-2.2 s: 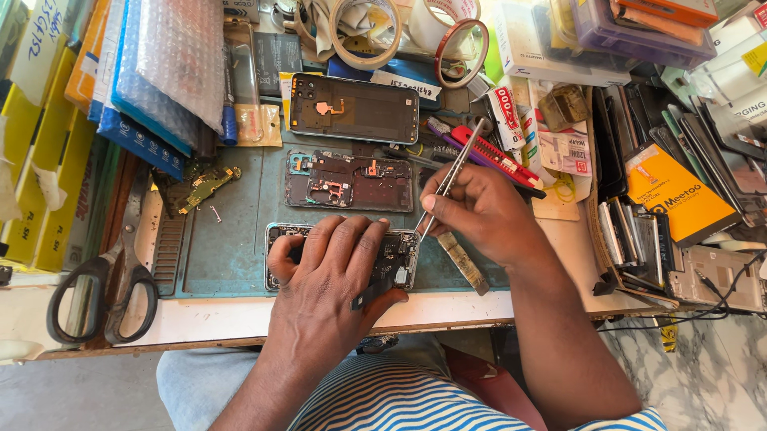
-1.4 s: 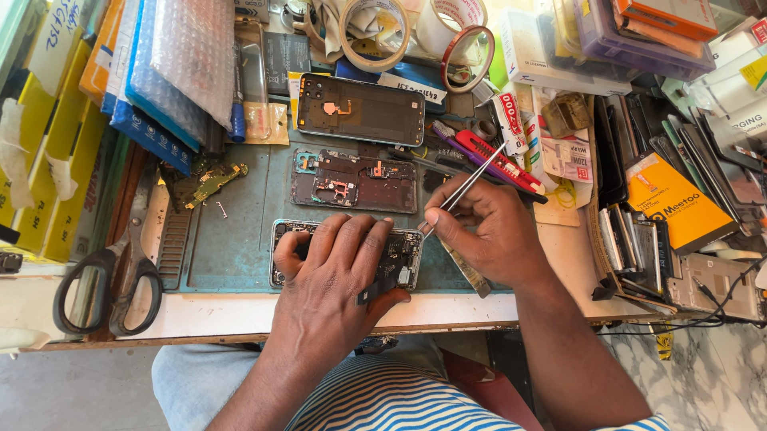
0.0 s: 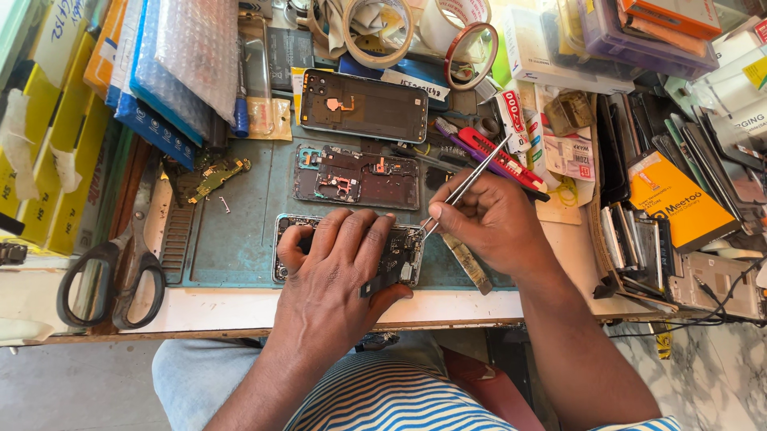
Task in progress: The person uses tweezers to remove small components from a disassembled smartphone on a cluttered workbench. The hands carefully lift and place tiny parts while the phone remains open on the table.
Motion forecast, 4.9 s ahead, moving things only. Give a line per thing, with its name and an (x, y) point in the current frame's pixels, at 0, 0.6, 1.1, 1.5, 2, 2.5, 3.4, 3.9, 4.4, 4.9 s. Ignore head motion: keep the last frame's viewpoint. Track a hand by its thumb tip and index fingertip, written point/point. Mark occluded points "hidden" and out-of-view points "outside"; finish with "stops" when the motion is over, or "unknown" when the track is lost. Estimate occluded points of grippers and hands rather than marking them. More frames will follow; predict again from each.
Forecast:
metal tweezers: (467, 184) (444, 175) (458, 183) stops
right hand: (436, 212)/(438, 207) (423, 203)/(422, 201) (435, 207)/(433, 204) (438, 200)/(433, 199) stops

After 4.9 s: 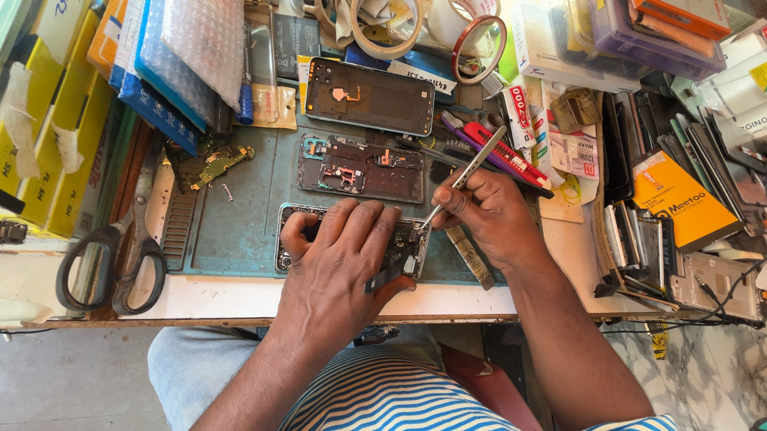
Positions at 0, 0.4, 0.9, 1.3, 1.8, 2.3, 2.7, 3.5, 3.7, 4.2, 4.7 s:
metal tweezers: (464, 177) (463, 178) (473, 178) (486, 182) (463, 165) (452, 163) (451, 163) (447, 158) stops
right hand: (440, 194)/(438, 198) (444, 193)/(439, 197) (454, 191)/(447, 194) (439, 202)/(439, 201) (433, 188)/(429, 191) (436, 177)/(432, 187) stops

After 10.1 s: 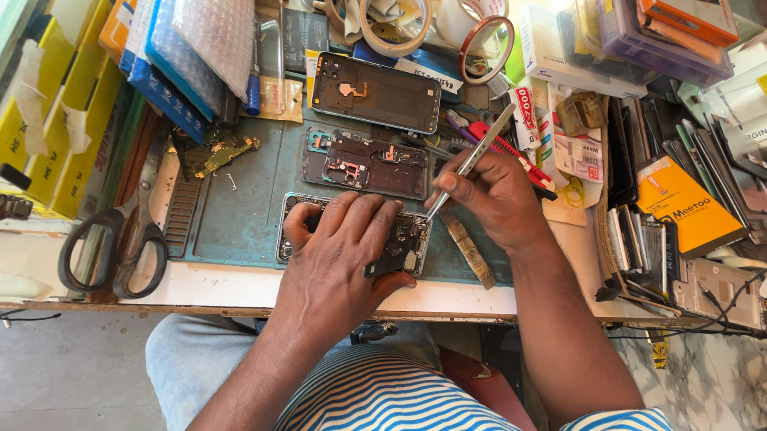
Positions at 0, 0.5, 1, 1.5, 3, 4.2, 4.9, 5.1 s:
metal tweezers: (470, 163) (476, 165) (469, 171) (469, 167) (457, 208) (460, 224) (448, 229) (458, 226)
right hand: (447, 180)/(441, 183) (454, 184)/(446, 188) (440, 200)/(434, 199) (440, 197)/(434, 194) (439, 220)/(439, 209) (437, 235)/(432, 212) (428, 239)/(434, 217) (434, 230)/(434, 213)

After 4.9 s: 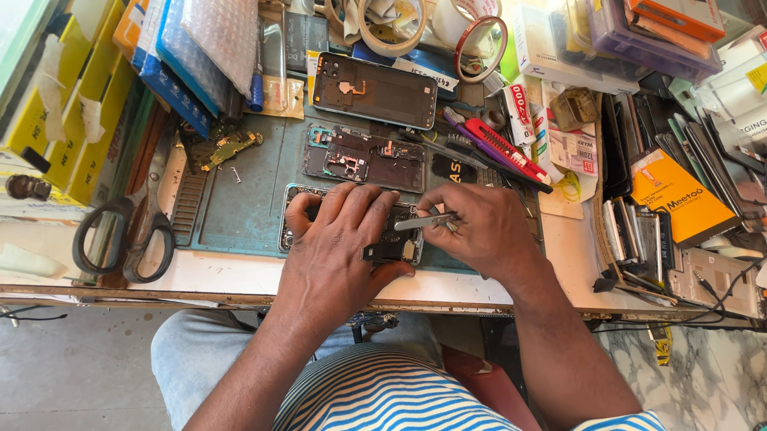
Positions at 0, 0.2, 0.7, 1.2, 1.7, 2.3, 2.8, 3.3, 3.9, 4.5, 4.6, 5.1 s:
metal tweezers: (443, 219) (453, 216) (465, 217) (464, 210) (449, 214) (520, 179) (497, 187) (486, 175) (488, 184) (470, 165) (468, 162) (458, 164)
left hand: (412, 276)/(391, 194) (411, 276)/(392, 194) (406, 279)/(388, 193) (400, 287)/(392, 195) (416, 231)/(409, 204) (418, 221)/(410, 210) (414, 226)/(406, 214) (416, 224)/(410, 213) (415, 225)/(408, 212) (413, 226)/(411, 210) (413, 226)/(407, 212) (410, 222)/(410, 206)
right hand: (424, 229)/(430, 208) (430, 221)/(429, 204) (435, 225)/(431, 207) (433, 223)/(430, 203) (437, 222)/(432, 217) (512, 172)/(476, 190) (474, 193)/(469, 184) (458, 185)/(459, 180) (448, 194)/(454, 190) (443, 181)/(443, 183) (443, 175)/(440, 180) (444, 169)/(437, 179)

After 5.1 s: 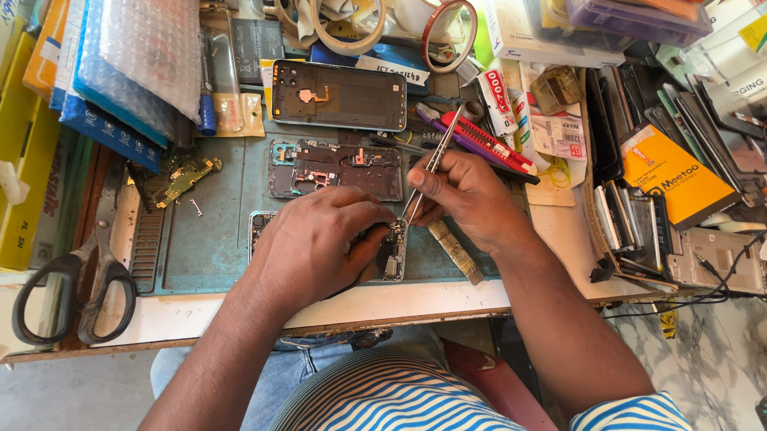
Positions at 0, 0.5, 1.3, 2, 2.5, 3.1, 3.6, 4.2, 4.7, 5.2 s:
metal tweezers: (433, 165) (427, 164) (440, 168) (434, 162) (422, 153) (421, 156) (423, 158) (459, 156) (467, 192) (451, 209)
left hand: (383, 239)/(383, 220) (379, 238)/(384, 216) (378, 239)/(383, 221) (381, 235)/(384, 219) (379, 237)/(386, 216) (377, 239)/(385, 217) (376, 238)/(382, 217) (366, 231)/(379, 216) (377, 238)/(378, 215) (378, 288)/(365, 210)
right hand: (417, 173)/(412, 183) (415, 171)/(407, 181) (415, 185)/(415, 187) (412, 171)/(411, 183) (400, 171)/(403, 181) (401, 169)/(402, 183) (405, 170)/(404, 186) (440, 164)/(434, 173) (432, 213)/(430, 200) (414, 233)/(415, 219)

